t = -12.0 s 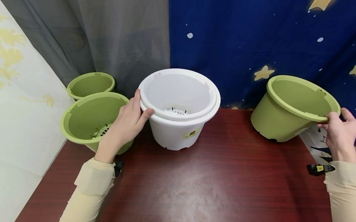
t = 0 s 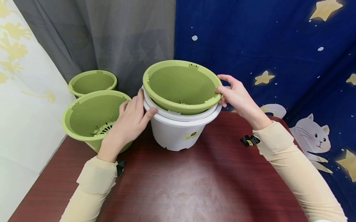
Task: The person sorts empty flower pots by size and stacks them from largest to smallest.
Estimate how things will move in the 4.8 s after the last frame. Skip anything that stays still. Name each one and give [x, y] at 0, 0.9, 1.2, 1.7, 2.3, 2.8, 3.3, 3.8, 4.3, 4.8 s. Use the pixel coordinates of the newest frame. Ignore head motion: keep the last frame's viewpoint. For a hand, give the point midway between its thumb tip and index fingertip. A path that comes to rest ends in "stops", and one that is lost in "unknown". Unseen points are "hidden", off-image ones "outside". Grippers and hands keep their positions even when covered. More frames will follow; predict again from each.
left hand: [145, 98] [145, 98] [145, 99] [141, 100] [123, 99] [97, 99] [83, 100] [75, 102] [70, 107] [67, 112]

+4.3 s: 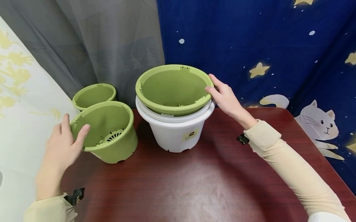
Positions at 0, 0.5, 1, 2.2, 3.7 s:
medium green flower pot: [106, 132] [106, 132] [106, 132] [102, 133] [88, 119]
left hand: [71, 119] [69, 124] [72, 130] [64, 130] [37, 123]

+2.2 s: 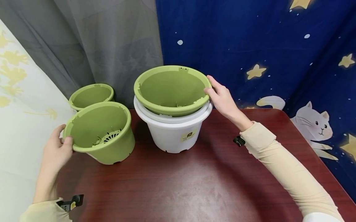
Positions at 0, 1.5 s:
medium green flower pot: [101, 133] [86, 118]
left hand: [61, 131] [33, 123]

